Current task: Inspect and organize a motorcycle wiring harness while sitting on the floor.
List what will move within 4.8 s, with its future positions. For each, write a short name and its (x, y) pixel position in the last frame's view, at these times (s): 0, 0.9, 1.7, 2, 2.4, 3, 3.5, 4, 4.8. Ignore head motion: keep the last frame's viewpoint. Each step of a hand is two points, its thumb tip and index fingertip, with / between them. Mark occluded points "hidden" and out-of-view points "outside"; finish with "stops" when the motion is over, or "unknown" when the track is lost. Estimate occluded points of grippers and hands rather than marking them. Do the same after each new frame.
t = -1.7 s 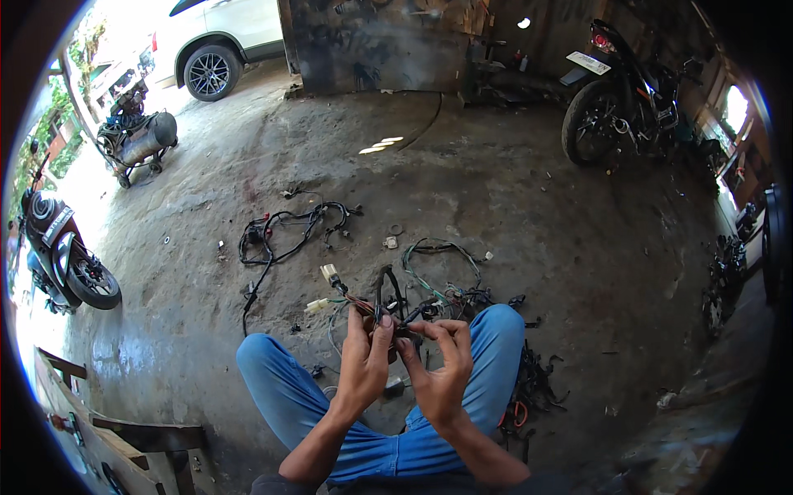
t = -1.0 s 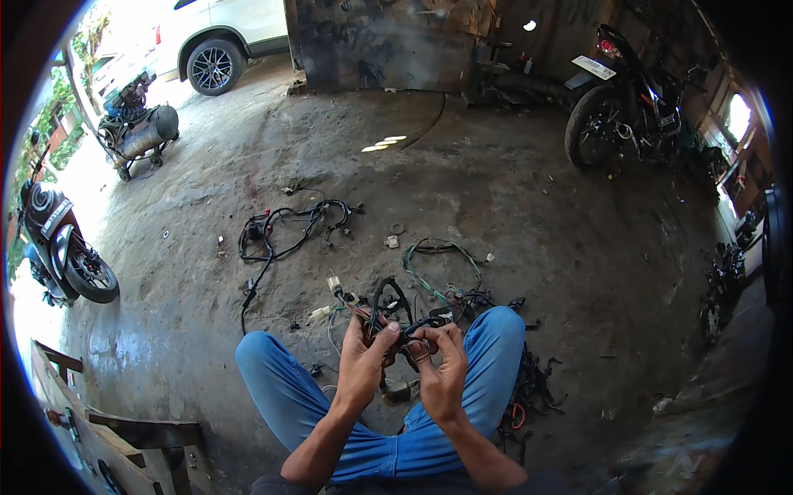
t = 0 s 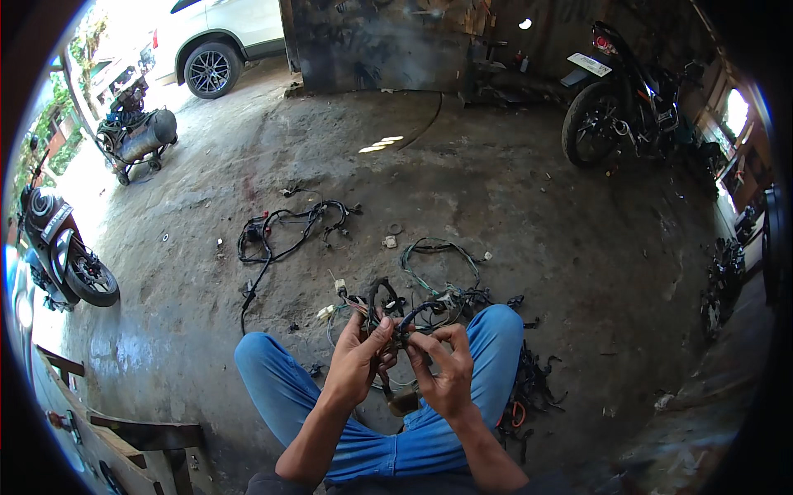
black wiring harness with white connectors: (389, 324) (382, 323) (390, 322) (393, 322) (395, 328) (404, 334) (396, 323) stops
left hand: (384, 319)/(384, 315) (379, 319)/(382, 315) (393, 325)/(391, 316) (399, 329)/(392, 312) (393, 330)/(398, 328) (401, 334)/(412, 336) (403, 335)/(401, 320) (408, 349)/(396, 326) (409, 332)/(395, 320)
right hand: (414, 346)/(416, 336) (421, 328)/(416, 327) (411, 331)/(409, 321) (417, 331)/(416, 321) (417, 337)/(419, 327) (412, 333)/(414, 326) (436, 343)/(431, 326) (422, 336)/(429, 318) (432, 314)/(424, 312)

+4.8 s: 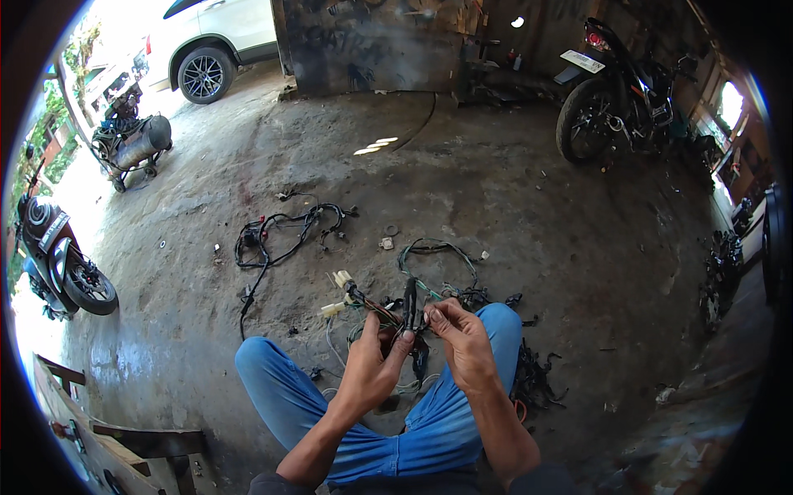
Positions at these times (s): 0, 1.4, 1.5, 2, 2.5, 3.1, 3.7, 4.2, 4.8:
black wiring harness with white connectors: (401, 327) (401, 329) (401, 329) (389, 326) (381, 325) (388, 327) (403, 333) stops
left hand: (409, 333)/(394, 322) (404, 338)/(411, 329) (404, 337)/(406, 328) (380, 328)/(379, 320) (383, 339)/(385, 320) (394, 348)/(382, 320) (408, 347)/(396, 326) (403, 346)/(385, 323) (410, 350)/(391, 328)
right hand: (431, 315)/(424, 313) (437, 332)/(427, 331) (434, 334)/(426, 333) (428, 338)/(420, 340) (402, 333)/(414, 329) (402, 336)/(397, 330) (439, 313)/(441, 307) (457, 319)/(463, 313) (494, 286)/(499, 279)

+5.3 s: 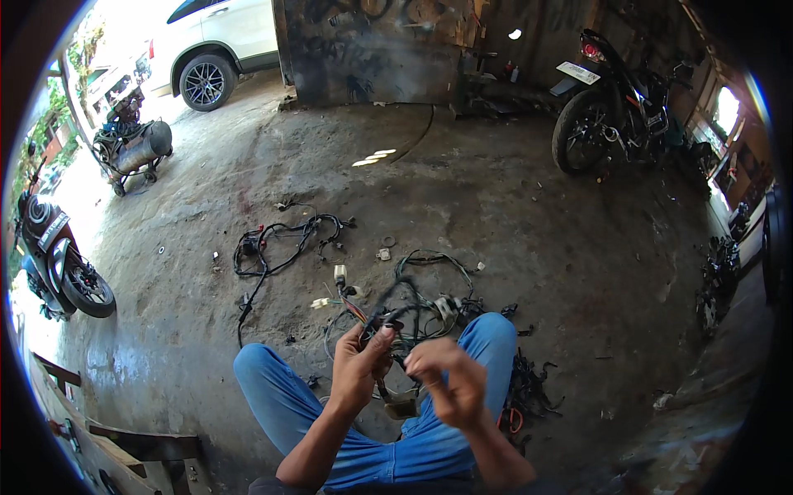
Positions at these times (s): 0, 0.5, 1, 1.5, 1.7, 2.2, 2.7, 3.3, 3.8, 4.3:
black wiring harness with white connectors: (387, 324) (398, 336) (392, 329) (386, 326) (389, 329) (375, 327) (360, 327) (346, 311) (362, 321) (365, 333)
left hand: (387, 329)/(394, 328) (407, 353)/(412, 323) (405, 329)/(400, 331) (375, 319)/(387, 326) (390, 332)/(396, 339) (376, 315)/(375, 324) (348, 318)/(347, 328) (341, 311)/(352, 310) (372, 329)/(373, 315) (372, 344)/(373, 339)
right hand: (420, 364)/(420, 366) (460, 289)/(461, 282) (516, 294)/(524, 288) (444, 335)/(443, 322) (431, 319)/(428, 301) (424, 354)/(437, 350) (564, 280)/(560, 294) (530, 392)/(536, 380) (529, 347)/(531, 338) (391, 342)/(392, 329)

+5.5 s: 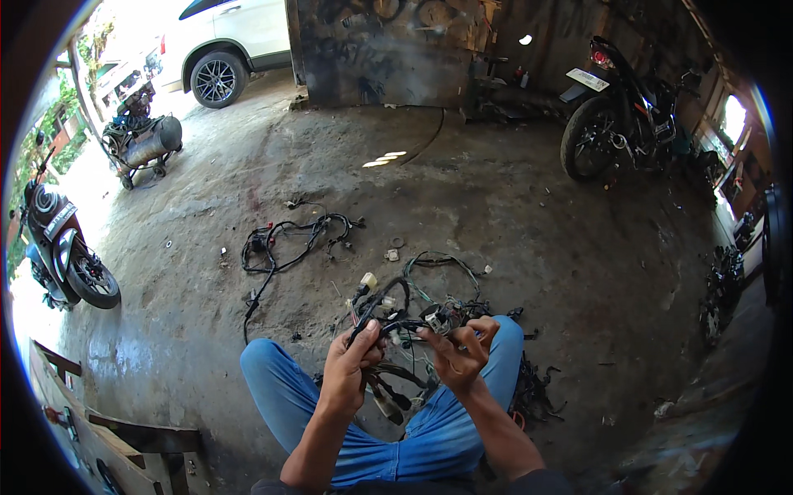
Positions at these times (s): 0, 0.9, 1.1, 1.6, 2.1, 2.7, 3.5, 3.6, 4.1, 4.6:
black wiring harness with white connectors: (384, 327) (356, 333) (381, 336) (385, 337) (379, 344) (356, 325) (371, 319) (372, 319) (379, 340) (377, 336)
left hand: (370, 320)/(380, 339) (344, 324)/(357, 336) (380, 339)/(384, 348) (385, 333)/(392, 345) (378, 341)/(387, 350) (356, 327)/(361, 337) (376, 321)/(380, 329) (380, 324)/(383, 330) (393, 348)/(391, 344) (394, 341)/(389, 345)
right hand: (434, 337)/(423, 330) (449, 337)/(442, 332) (477, 298)/(476, 292) (408, 374)/(406, 367) (465, 308)/(466, 300) (577, 305)/(580, 288) (537, 400)/(544, 392) (553, 367)/(555, 361) (404, 340)/(411, 335) (399, 350)/(409, 339)

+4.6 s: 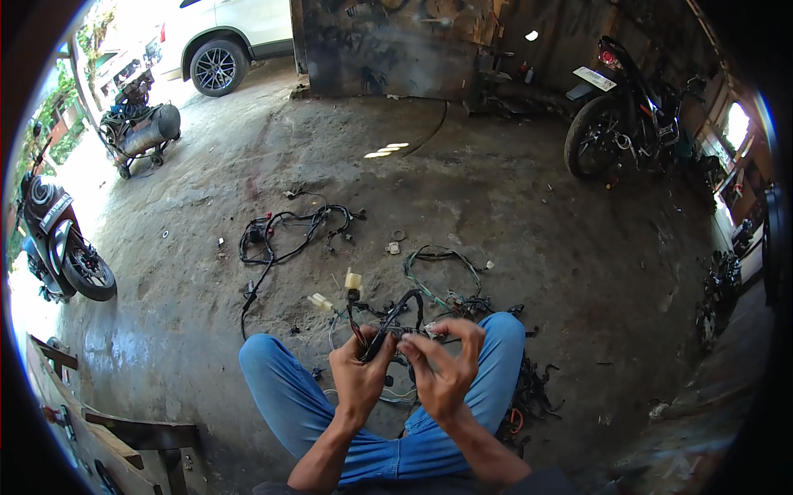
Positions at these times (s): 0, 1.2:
left hand: (399, 339)/(393, 343) (393, 337)/(398, 363)
right hand: (405, 349)/(415, 337) (429, 330)/(428, 310)

